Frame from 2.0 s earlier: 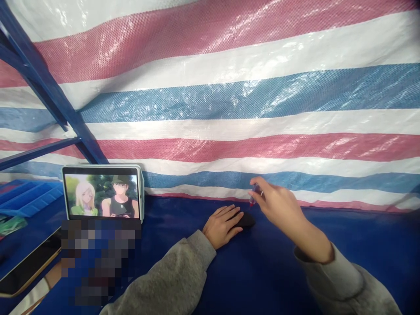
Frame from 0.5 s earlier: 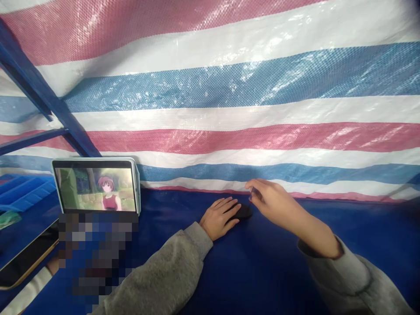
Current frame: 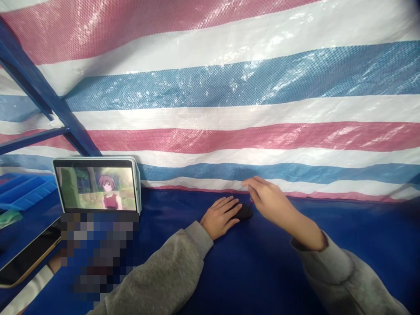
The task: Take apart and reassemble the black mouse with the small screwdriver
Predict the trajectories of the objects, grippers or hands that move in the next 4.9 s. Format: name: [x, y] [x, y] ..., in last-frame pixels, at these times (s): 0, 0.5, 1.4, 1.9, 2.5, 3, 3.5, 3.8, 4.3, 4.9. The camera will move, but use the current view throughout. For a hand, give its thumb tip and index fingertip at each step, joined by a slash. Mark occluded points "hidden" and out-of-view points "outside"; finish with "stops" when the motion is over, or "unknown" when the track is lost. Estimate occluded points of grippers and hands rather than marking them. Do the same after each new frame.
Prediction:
right hand: [252, 188]/[244, 188] [255, 190]/[246, 186] [260, 191]/[252, 187] [258, 191]/[245, 184] [261, 193]/[246, 185] [260, 192]/[245, 183] [259, 189]/[248, 184] [259, 191]/[247, 184] [262, 189]/[250, 183] [262, 191]/[248, 184]

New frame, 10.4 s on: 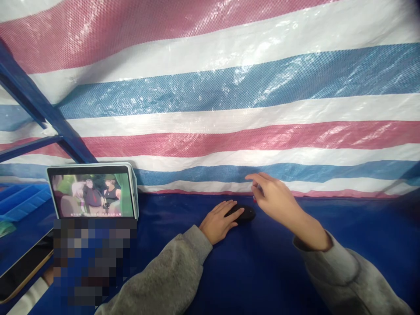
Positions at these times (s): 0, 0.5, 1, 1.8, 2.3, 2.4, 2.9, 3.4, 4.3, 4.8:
small screwdriver with clear and red handle: [254, 194] [251, 225] [246, 236] stops
black mouse bottom shell: [241, 213] [236, 210] [237, 207] [239, 223] stops
black mouse top cover: [243, 218] [237, 215] [237, 214] [239, 216] [240, 206] [240, 204] [236, 204] [236, 204] [234, 198] [234, 198]
green and brown circuit board: hidden hidden hidden hidden [236, 220] [236, 220] [236, 220] [237, 221] [241, 205] [241, 206]
left hand: [237, 223]/[244, 209] [231, 218]/[239, 204] [229, 209]/[232, 200] [237, 230]/[237, 205] [232, 213]/[231, 197] [229, 209]/[231, 196] [222, 205]/[225, 194] [234, 220]/[232, 215] [234, 210]/[239, 200] [232, 210]/[240, 201]
right hand: [257, 187]/[246, 180] [258, 222]/[243, 212] [259, 238]/[249, 239] [241, 224]/[238, 207] [247, 207]/[245, 196] [248, 206]/[246, 195] [248, 207]/[243, 199] [248, 208]/[243, 201] [247, 211]/[245, 198] [246, 213]/[245, 200]

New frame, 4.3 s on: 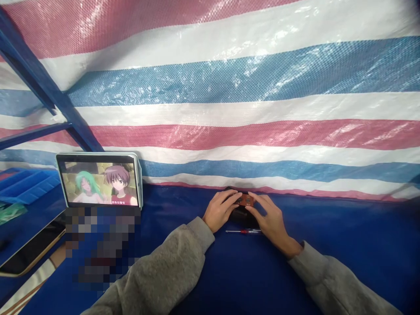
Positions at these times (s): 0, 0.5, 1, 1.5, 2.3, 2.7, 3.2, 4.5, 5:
green and brown circuit board: [244, 199] [244, 200] [244, 200] [244, 200] [243, 199] [243, 199] [243, 198] [245, 202] [241, 210]
left hand: [237, 204]/[242, 194] [235, 204]/[243, 196] [237, 206]/[239, 191] [238, 205]/[239, 190] [238, 204]/[238, 190] [238, 204]/[238, 189] [238, 205]/[239, 190] [239, 207]/[242, 197] [235, 213]/[236, 207]
right hand: [250, 206]/[248, 193] [249, 207]/[248, 195] [252, 204]/[249, 206] [252, 205]/[251, 212] [250, 206]/[250, 193] [250, 206]/[250, 193] [250, 207]/[250, 195] [253, 204]/[255, 217] [258, 203]/[254, 211]

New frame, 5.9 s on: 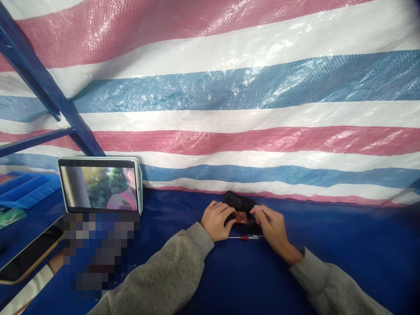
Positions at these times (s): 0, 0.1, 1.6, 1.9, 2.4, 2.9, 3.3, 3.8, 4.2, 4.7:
black mouse top cover: [240, 202] [240, 202] [243, 202] [248, 195] [247, 206] [245, 210] [244, 214] stops
left hand: [236, 220]/[237, 214] [236, 220]/[236, 214] [234, 218]/[235, 212] [236, 217]/[237, 208] [239, 217]/[237, 196] [243, 229]/[238, 196] [239, 231]/[239, 199] stops
right hand: [257, 208]/[253, 218] [256, 209]/[253, 217] [252, 208]/[252, 208] [257, 198]/[261, 201] [257, 195]/[256, 204] [249, 217]/[242, 199] [247, 221]/[238, 206] [246, 223]/[236, 210] stops

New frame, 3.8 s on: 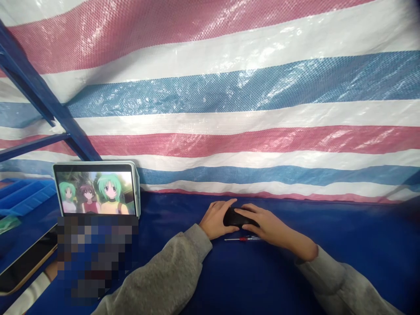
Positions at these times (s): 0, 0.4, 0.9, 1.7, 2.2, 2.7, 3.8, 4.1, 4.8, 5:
small screwdriver with clear and red handle: [245, 239] [245, 239] [245, 239] [245, 239] [245, 239] [245, 239] [242, 199] [241, 195] stops
black mouse bottom shell: [241, 224] [241, 224] [241, 224] [241, 221] [240, 213] stops
left hand: [237, 231]/[237, 200] [238, 231]/[237, 201] [237, 231]/[237, 201] [240, 223]/[235, 202] [240, 223]/[239, 203] [239, 221]/[241, 207] [225, 205]/[228, 203] [231, 208]/[230, 206] [228, 207]/[228, 205] [227, 206]/[227, 205]
right hand: [245, 225]/[234, 211] [244, 224]/[234, 210] [245, 224]/[234, 211] [253, 224]/[239, 206] [249, 210]/[243, 206] [258, 219]/[262, 219] [249, 192]/[248, 193] [252, 189]/[250, 187] stops

